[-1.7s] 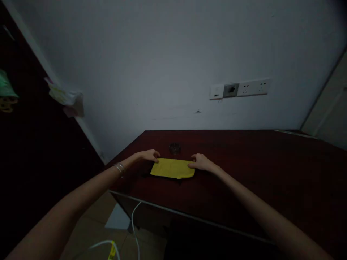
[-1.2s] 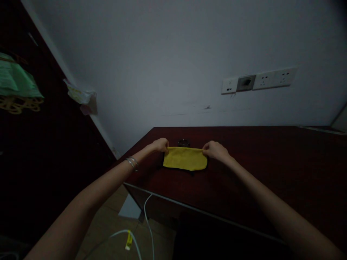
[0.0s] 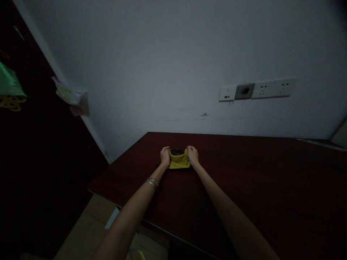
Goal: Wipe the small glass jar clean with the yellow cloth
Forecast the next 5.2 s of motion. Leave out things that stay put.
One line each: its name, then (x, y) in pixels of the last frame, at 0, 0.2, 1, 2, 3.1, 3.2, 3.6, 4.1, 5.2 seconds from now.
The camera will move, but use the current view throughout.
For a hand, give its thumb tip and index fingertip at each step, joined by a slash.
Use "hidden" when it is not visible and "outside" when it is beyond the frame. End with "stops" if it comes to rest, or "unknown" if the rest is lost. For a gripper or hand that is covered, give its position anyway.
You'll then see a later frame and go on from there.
yellow cloth: (179, 161) (179, 161) (179, 160) (241, 176) (237, 178) (237, 178) (236, 178) (247, 188) (280, 165)
small glass jar: (178, 152) (178, 151) (178, 151) (240, 161) (238, 163) stops
left hand: (167, 150)/(170, 147) (168, 145)/(173, 145) (169, 146)/(176, 146) (226, 151)/(236, 153) (227, 153)/(235, 155) (227, 153)/(234, 156) (225, 155)/(227, 153) (239, 182)/(231, 179) (233, 142)/(233, 143)
right hand: (185, 146)/(187, 145) (182, 145)/(183, 144) (184, 144)/(177, 146) (252, 153)/(236, 153) (248, 154)/(234, 154) (247, 154)/(234, 154) (249, 154)/(237, 155) (266, 175)/(256, 162) (288, 162)/(281, 160)

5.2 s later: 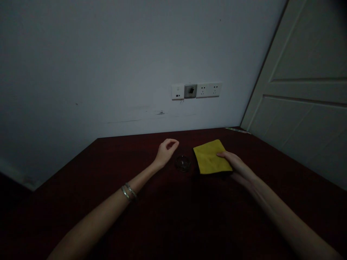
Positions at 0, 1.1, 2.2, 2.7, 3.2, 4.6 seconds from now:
yellow cloth: (211, 157) (193, 151) (187, 157) (186, 158) (182, 163) (191, 143)
left hand: (178, 143)/(178, 144) (186, 175)/(181, 151) (186, 173)/(184, 157) (186, 173)/(183, 156) (186, 173)/(183, 156) (183, 140)/(182, 139)
right hand: (216, 154)/(212, 153) (197, 155)/(187, 148) (196, 159)/(182, 162) (193, 164)/(186, 167) (187, 164)/(187, 167) (197, 142)/(192, 139)

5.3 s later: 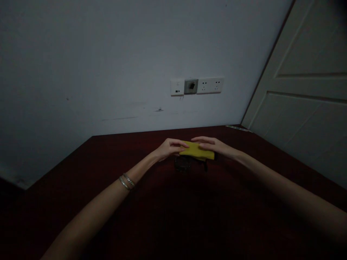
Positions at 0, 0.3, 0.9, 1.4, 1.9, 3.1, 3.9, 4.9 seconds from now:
yellow cloth: (197, 150) (196, 147) (184, 160) (183, 162) (183, 162) (183, 164) hidden (181, 163)
left hand: (185, 150)/(187, 147) (180, 160)/(180, 140) (186, 174)/(183, 154) (186, 173)/(184, 155) (186, 172)/(183, 155) (186, 173)/(183, 155) (186, 173)/(184, 157) (183, 174)/(185, 159)
right hand: (200, 148)/(192, 146) (198, 150)/(192, 144) (192, 159)/(185, 163) (188, 160)/(188, 161) stops

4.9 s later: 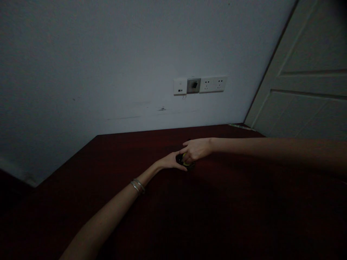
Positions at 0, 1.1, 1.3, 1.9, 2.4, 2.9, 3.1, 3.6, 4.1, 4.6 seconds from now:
yellow cloth: (185, 160) (190, 160) (190, 151) (187, 160) (188, 162) (189, 161) (189, 160) (188, 156) (187, 159) (187, 162)
right hand: (190, 162)/(190, 164) (191, 160)/(189, 162) (197, 152)/(187, 152) (196, 161)/(190, 164) (191, 161)/(192, 164) (185, 161)/(186, 162) (188, 159)/(189, 160) (199, 154)/(188, 157) (193, 162)/(192, 166) (192, 163)/(190, 164)

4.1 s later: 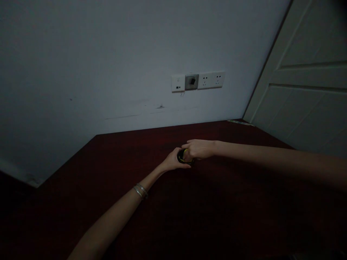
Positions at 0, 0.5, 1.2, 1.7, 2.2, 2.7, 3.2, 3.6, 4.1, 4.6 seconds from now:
yellow cloth: (186, 155) (186, 158) (190, 154) (204, 142) (203, 151) (202, 151) (201, 140) (188, 144) (192, 153) (193, 140)
right hand: (191, 158)/(191, 162) (190, 160)/(189, 160) (193, 152)/(189, 155) (204, 143)/(201, 140) (203, 150)/(203, 151) (202, 151)/(200, 152) (204, 145)/(196, 136) (196, 148)/(184, 143) (198, 160)/(190, 154) (200, 146)/(186, 139)

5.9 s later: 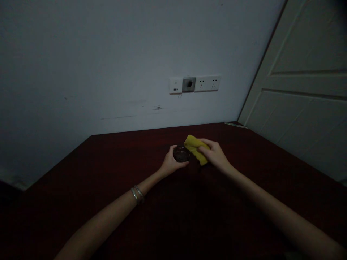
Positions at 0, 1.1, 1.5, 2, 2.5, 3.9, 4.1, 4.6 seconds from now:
yellow cloth: (197, 149) (197, 152) (198, 152) (198, 153) (206, 149) (184, 152) (183, 154) (178, 152)
left hand: (189, 163)/(179, 147) (188, 170)/(180, 153) (188, 170)/(181, 153) (189, 170)/(181, 154) (185, 162)/(176, 146) (176, 151)/(186, 151) (174, 153)/(185, 152) (169, 153)/(178, 151)
right hand: (198, 150)/(192, 145) (199, 151)/(193, 150) (199, 152)/(194, 151) (199, 153)/(195, 152) (207, 147)/(204, 146) (186, 169)/(182, 152) (185, 169)/(182, 152) (180, 168)/(179, 152)

